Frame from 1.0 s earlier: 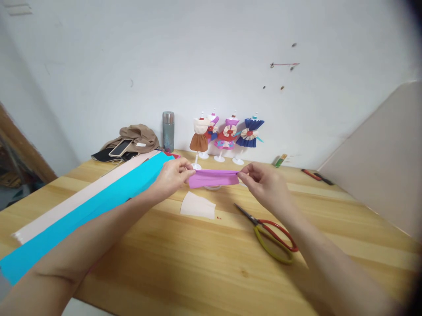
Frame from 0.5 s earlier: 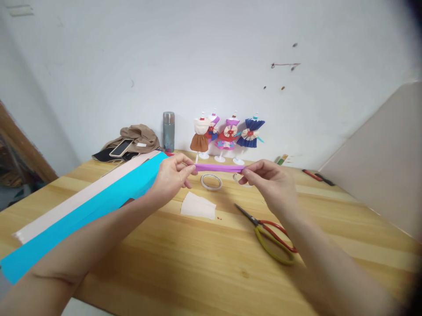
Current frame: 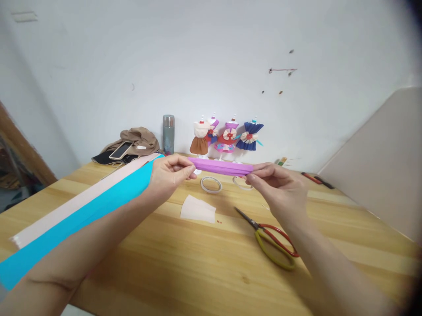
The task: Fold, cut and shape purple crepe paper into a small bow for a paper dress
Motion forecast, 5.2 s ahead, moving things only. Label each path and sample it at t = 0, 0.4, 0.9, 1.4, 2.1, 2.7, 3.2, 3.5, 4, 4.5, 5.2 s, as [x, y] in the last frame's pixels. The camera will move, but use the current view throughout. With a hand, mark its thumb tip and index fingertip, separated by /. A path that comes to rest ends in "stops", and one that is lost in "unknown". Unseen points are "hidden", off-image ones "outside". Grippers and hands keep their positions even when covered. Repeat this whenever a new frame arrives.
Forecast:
right hand: [247, 175]/[253, 181] [248, 175]/[254, 181] [249, 174]/[255, 180] [250, 176]/[254, 178] [248, 175]/[239, 170] [243, 174]/[243, 178] [243, 174]/[246, 179] [244, 177]/[248, 183] [244, 177]/[249, 182] [244, 176]/[251, 180] [245, 175]/[239, 170]

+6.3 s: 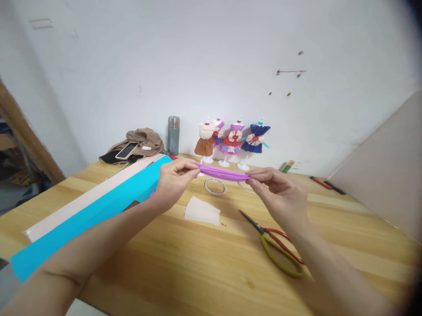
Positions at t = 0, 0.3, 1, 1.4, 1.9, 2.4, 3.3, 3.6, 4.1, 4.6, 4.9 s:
right hand: [249, 179]/[250, 183] [250, 180]/[254, 183] [251, 179]/[255, 183] [253, 177]/[257, 180] [255, 177]/[260, 182] [255, 177]/[260, 181] [256, 179]/[257, 181] [257, 178]/[253, 175] [255, 178]/[247, 174] [251, 177]/[251, 182] [245, 180]/[246, 184]

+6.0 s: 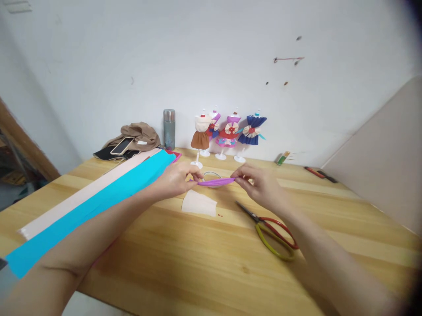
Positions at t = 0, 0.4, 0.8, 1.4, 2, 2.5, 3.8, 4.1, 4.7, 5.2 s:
purple crepe paper piece: [216, 183] [214, 179] [216, 175] [212, 177] [213, 178] [211, 187] [214, 185] [217, 184] [218, 192] [220, 193]
left hand: [196, 182]/[200, 181] [191, 175]/[199, 177] [205, 179]/[205, 172] [212, 184]/[197, 181] [208, 181]/[202, 182] [212, 187]/[206, 188] [213, 185]/[204, 188] [212, 184]/[201, 189] [218, 194]/[208, 194] [219, 199]/[215, 190]
right hand: [235, 177]/[231, 181] [235, 179]/[229, 181] [236, 176]/[230, 177] [229, 177]/[228, 182] [227, 179]/[225, 181] [215, 196]/[212, 176] [225, 186]/[222, 186] [228, 186]/[222, 182] [218, 193]/[216, 191] [225, 192]/[225, 200]

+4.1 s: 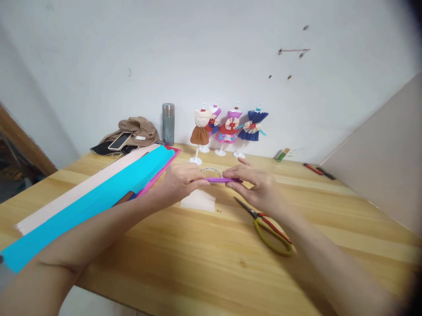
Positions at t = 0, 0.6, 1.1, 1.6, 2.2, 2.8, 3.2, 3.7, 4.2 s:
purple crepe paper piece: [216, 180] [218, 188] [219, 188] [218, 183] [212, 192] [214, 180] [211, 172] [233, 179] [237, 182]
scissors with red and yellow handles: [262, 223] [262, 223] [262, 223] [262, 223] [262, 223] [262, 223] [263, 214] [294, 198] [278, 203]
left hand: [211, 180]/[200, 184] [217, 190]/[207, 190] [218, 195]/[214, 186] [213, 193]/[212, 170] [210, 192]/[203, 197] [204, 177]/[206, 184] [200, 172]/[199, 180] [220, 182]/[221, 188] [226, 186]/[229, 192]
right hand: [227, 182]/[221, 178] [218, 189]/[215, 187] [224, 188]/[224, 195] [224, 184]/[225, 192] [216, 191]/[215, 199] [260, 209]/[258, 209] [268, 227]/[259, 215] [286, 225]/[269, 213] [262, 205]/[256, 208]

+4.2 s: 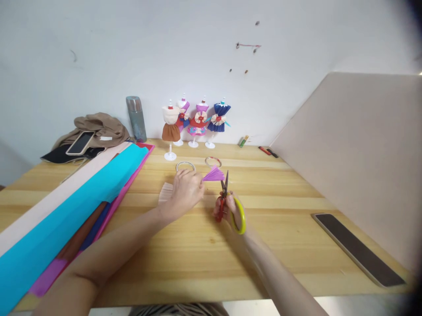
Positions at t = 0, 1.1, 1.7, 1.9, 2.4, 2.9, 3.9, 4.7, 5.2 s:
purple crepe paper piece: [206, 177] [205, 181] [204, 181] [204, 182] [205, 182] [206, 183] [206, 184] [208, 172] [207, 166]
scissors with red and yellow handles: [228, 203] [236, 199] [234, 200] [233, 201] [234, 201] [234, 201] [235, 202] [227, 207] [220, 206]
left hand: [197, 182]/[199, 187] [194, 178]/[191, 188] [197, 177]/[192, 187] [197, 178]/[191, 186] [197, 179]/[192, 187] [197, 181]/[193, 188] [196, 182]/[192, 190] [202, 173]/[205, 177] [199, 170]/[202, 174]
right hand: [224, 195]/[222, 196] [235, 199]/[223, 196] [233, 201]/[223, 199] [232, 200]/[223, 199] [228, 199]/[223, 199] [226, 201]/[224, 200] [226, 200]/[224, 202] [226, 210]/[225, 198] [225, 210]/[219, 196]

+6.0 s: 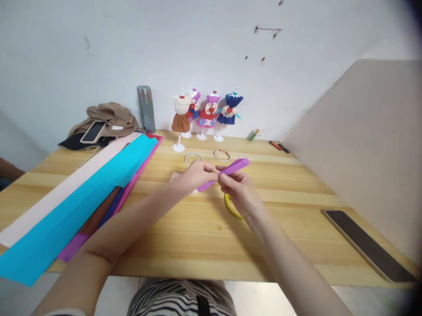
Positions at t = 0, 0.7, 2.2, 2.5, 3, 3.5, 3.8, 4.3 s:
purple crepe paper piece: [223, 173] [244, 171] [224, 172] [220, 162] [216, 158] [218, 164] [215, 157] [217, 163]
scissors with red and yellow handles: [228, 201] [228, 201] [228, 201] [229, 194] [235, 187] [238, 180] [233, 181] [226, 190]
left hand: [222, 177]/[223, 181] [222, 174]/[218, 180] [217, 175]/[214, 186] [213, 167]/[212, 176] [220, 166]/[218, 170] [224, 171]/[218, 177] [215, 164]/[216, 169] [216, 170]/[214, 176]
right hand: [218, 175]/[217, 172] [243, 170]/[244, 170] [222, 185]/[220, 176] [232, 200]/[227, 190] [236, 189]/[234, 181] [229, 178]/[231, 173] [228, 178]/[225, 174] [214, 190]/[213, 178]

